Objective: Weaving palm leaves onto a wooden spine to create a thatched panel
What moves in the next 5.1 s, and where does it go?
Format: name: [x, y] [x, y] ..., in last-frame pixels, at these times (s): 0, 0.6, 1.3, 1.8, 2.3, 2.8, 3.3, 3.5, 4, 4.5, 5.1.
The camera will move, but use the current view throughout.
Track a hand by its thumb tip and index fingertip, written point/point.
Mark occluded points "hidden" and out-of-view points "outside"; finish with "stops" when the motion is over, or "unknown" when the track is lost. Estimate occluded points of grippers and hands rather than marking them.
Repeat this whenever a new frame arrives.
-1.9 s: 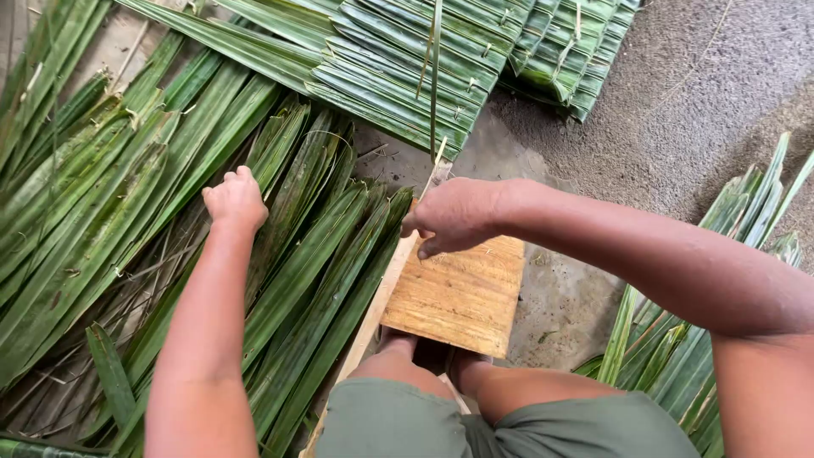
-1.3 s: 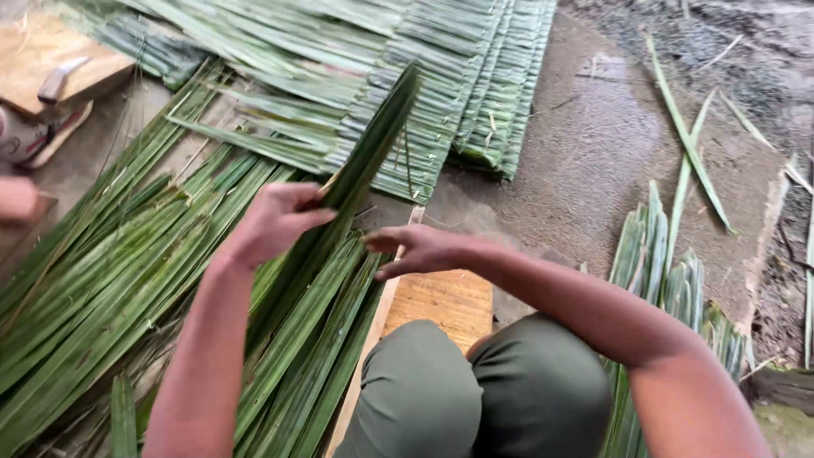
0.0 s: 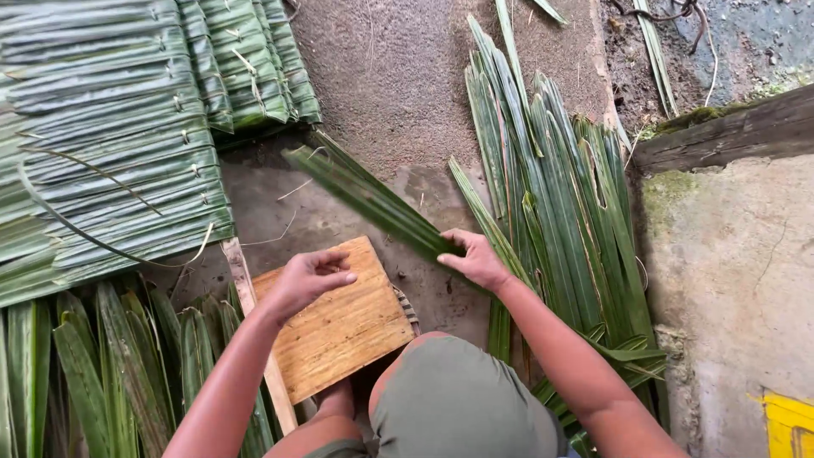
broad green palm leaf: [413, 229] [359, 272] [353, 257] [342, 256] [336, 262] [273, 293] [280, 265] [281, 264] [280, 260] [266, 263] [269, 259]
narrow green palm leaf: [369, 182] [397, 214] [378, 205] stops
left hand: [357, 281]/[350, 257] [338, 250]/[335, 248] [346, 252]/[341, 255] [342, 251]/[337, 253] [337, 253]/[331, 253] [180, 324]/[170, 327] [206, 284]/[205, 297] [206, 283]/[206, 295] [204, 282]/[201, 290] [205, 262]/[191, 267] [206, 259]/[188, 264]
right hand: [437, 260]/[433, 241] [389, 222]/[396, 205] [360, 272]/[363, 259] [347, 273]/[354, 262] [351, 277]/[357, 266] [269, 302]/[273, 283] [259, 286]/[255, 275] [255, 281]/[251, 268] [257, 274]/[244, 261] [252, 270]/[243, 258] [249, 279]/[241, 266]

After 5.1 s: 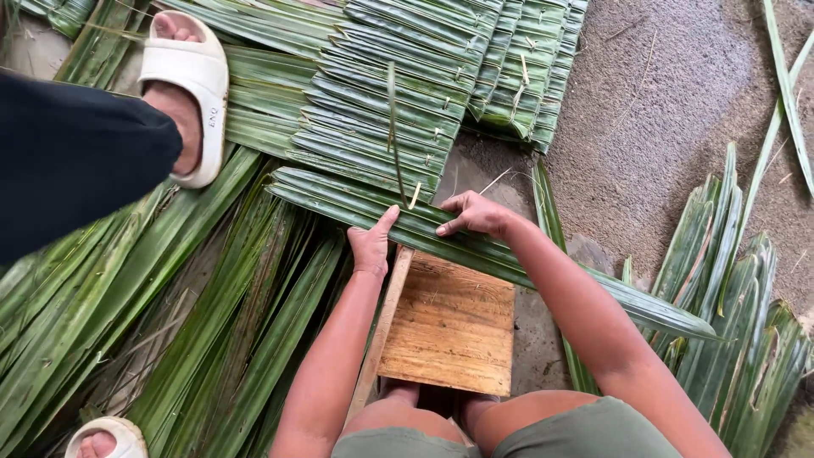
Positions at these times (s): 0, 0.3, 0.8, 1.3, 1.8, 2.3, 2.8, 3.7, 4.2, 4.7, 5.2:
broad green palm leaf: [452, 237] [450, 236] [442, 232] [428, 230] [420, 225] [353, 204] [313, 195] [325, 202] [321, 201] [323, 202] [330, 194]
thatched leaf panel on wooden spine: [388, 89] [388, 89] [388, 89] [388, 89] [388, 89] [400, 94] [396, 101] [409, 110] stops
left hand: [405, 203]/[383, 196] [404, 201]/[384, 195] [404, 200]/[385, 197] [400, 202]/[386, 202] [393, 207]/[381, 227] [298, 187]/[283, 189] [412, 207]/[404, 209] [417, 207]/[399, 204] [415, 210]/[397, 206] [416, 209]/[399, 208] [420, 200]/[406, 203]
right hand: [431, 243]/[428, 228] [449, 225]/[452, 197] [435, 243]/[440, 225] [410, 218]/[422, 225] [401, 213]/[407, 208] [413, 218]/[420, 213] [415, 218]/[421, 214] [427, 205]/[427, 205] [445, 206]/[445, 211] [435, 224]/[430, 229] [439, 214]/[433, 220]

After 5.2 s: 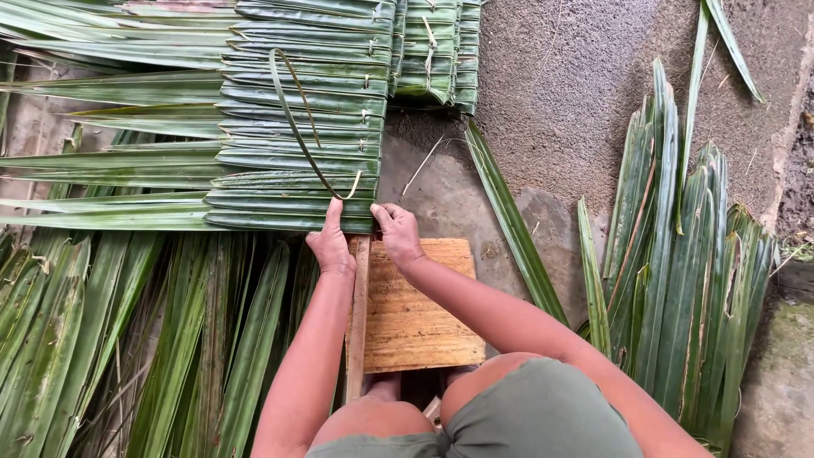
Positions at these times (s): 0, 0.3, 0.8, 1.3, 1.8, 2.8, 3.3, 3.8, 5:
left hand: [342, 195]/[333, 201] [342, 184]/[333, 205] [345, 185]/[337, 201] [340, 188]/[331, 199] [340, 188]/[325, 206] [341, 182]/[335, 196] [338, 186]/[330, 201] [340, 188]/[340, 209] [334, 198]/[319, 213]
right hand: [371, 203]/[367, 211] [374, 198]/[372, 207] [371, 195]/[368, 209] [374, 188]/[368, 193] [379, 190]/[366, 194] [368, 192]/[369, 198] [357, 234]/[367, 224] [363, 234]/[370, 222] [355, 221]/[352, 206]

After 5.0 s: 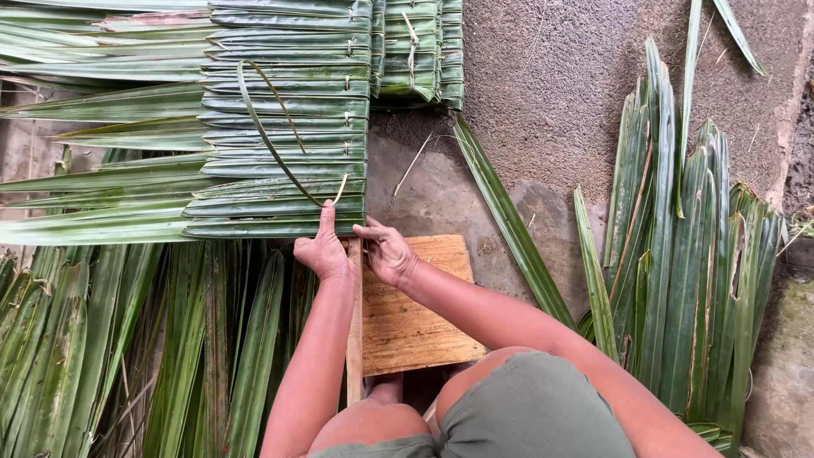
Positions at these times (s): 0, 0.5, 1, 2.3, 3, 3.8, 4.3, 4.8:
broad green palm leaf: [235, 220] [235, 222] [234, 222] [236, 221] [221, 213] [220, 214] [211, 213] [208, 210]
thin stitching strip: [244, 92] [244, 92] [244, 92] [244, 92] [244, 92] [244, 92] [244, 92] [262, 106]
left hand: [326, 203]/[313, 219] [330, 210]/[319, 220] [337, 215]/[329, 223] [337, 199]/[330, 211] [336, 194]/[336, 201] [333, 183]/[324, 202] [334, 187]/[330, 199] [326, 179]/[321, 191]
right hand: [348, 225]/[344, 210] [350, 226]/[352, 220] [355, 220]/[353, 212] [344, 196]/[351, 192] [348, 191]/[353, 187] [342, 187]/[346, 191] [336, 195]/[342, 195] [306, 140]/[301, 130]

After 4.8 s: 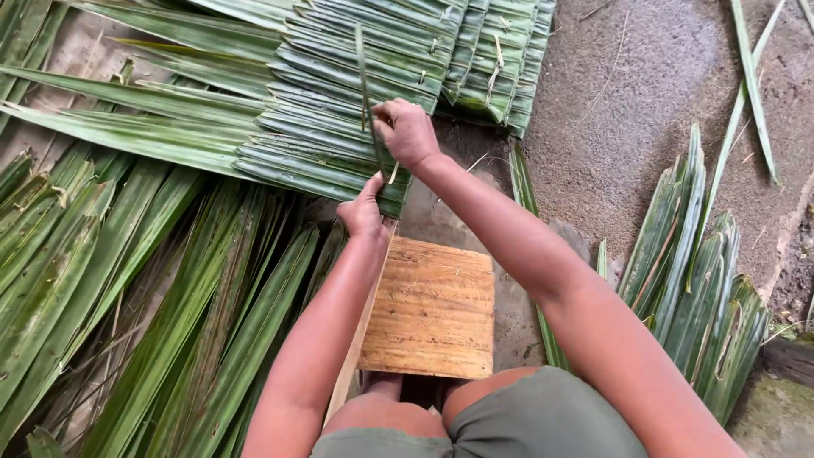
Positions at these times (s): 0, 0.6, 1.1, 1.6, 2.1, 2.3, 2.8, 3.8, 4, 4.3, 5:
broad green palm leaf: [261, 162] [259, 167] [260, 160] [261, 161] [262, 167] [270, 152] [269, 153] [279, 154] [279, 156] [277, 158] [259, 166]
thatched leaf panel on wooden spine: [356, 74] [354, 81] [351, 83] [353, 82] [354, 85] [362, 71] [362, 75] [368, 83] [368, 85] [366, 86] [356, 79]
thin stitching strip: [364, 76] [444, 104] [415, 192] [379, 206] [366, 201] [362, 191] [312, 212] [325, 218] [325, 219] [331, 221] [371, 203]
left hand: [384, 164]/[372, 175] [379, 174]/[366, 185] [375, 174]/[366, 179] [380, 173]/[372, 182] [388, 169]/[375, 179] [381, 166]/[360, 185] [386, 161]/[367, 179] [395, 157]/[371, 174] [396, 149]/[365, 165] [396, 162]/[355, 190] [379, 171]/[376, 189]
right hand: [371, 122]/[370, 111] [404, 125]/[410, 124] [394, 163]/[399, 161] [394, 166]/[399, 167] [390, 175]/[400, 172] [419, 169]/[415, 162] [391, 202]/[399, 211] [384, 189]/[396, 192] [385, 189]/[399, 194] [388, 189]/[397, 193] [376, 216]/[373, 213]

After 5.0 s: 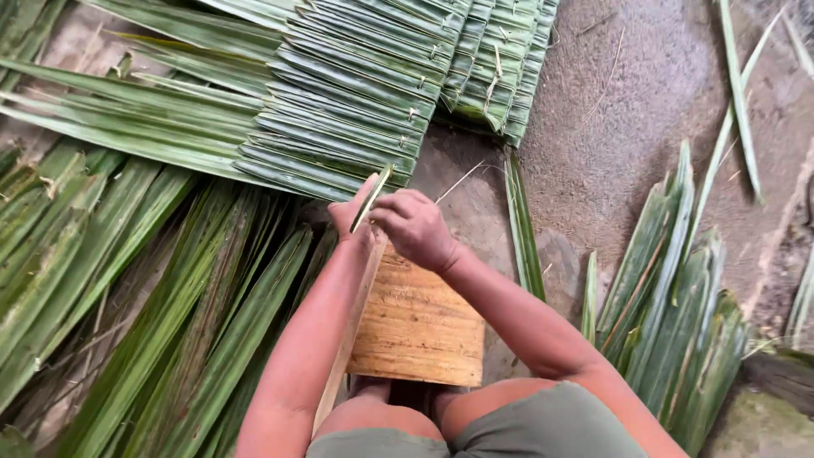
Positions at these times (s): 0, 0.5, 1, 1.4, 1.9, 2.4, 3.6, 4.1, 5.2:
broad green palm leaf: [254, 165] [249, 165] [249, 159] [246, 157] [242, 156] [243, 155] [252, 163] [272, 171] [283, 165]
narrow green palm leaf: [524, 242] [524, 242] [524, 242] [524, 242] [524, 242] [524, 242] [524, 242] [524, 242] [531, 272]
thatched leaf panel on wooden spine: [356, 83] [355, 77] [358, 74] [358, 71] [353, 71] [352, 79] [354, 83] [370, 85] [355, 110]
thin stitching strip: [366, 206] [373, 176] [385, 177] [352, 268] [439, 86] [374, 138] [350, 135] [338, 178] [325, 122]
left hand: [375, 175]/[372, 193] [376, 172]/[360, 178] [378, 174]/[368, 184] [377, 174]/[360, 179] [356, 167]/[336, 179] [352, 158]/[334, 181] [367, 176]/[367, 178] [424, 172]/[410, 195] [269, 278]/[270, 269]
right hand: [371, 219]/[368, 216] [426, 160]/[428, 165] [373, 210]/[371, 207] [338, 316]/[326, 308] [443, 56]/[437, 36] [337, 152]/[336, 144] [363, 190]/[363, 211] [365, 242]/[377, 274] [523, 278]/[535, 267]

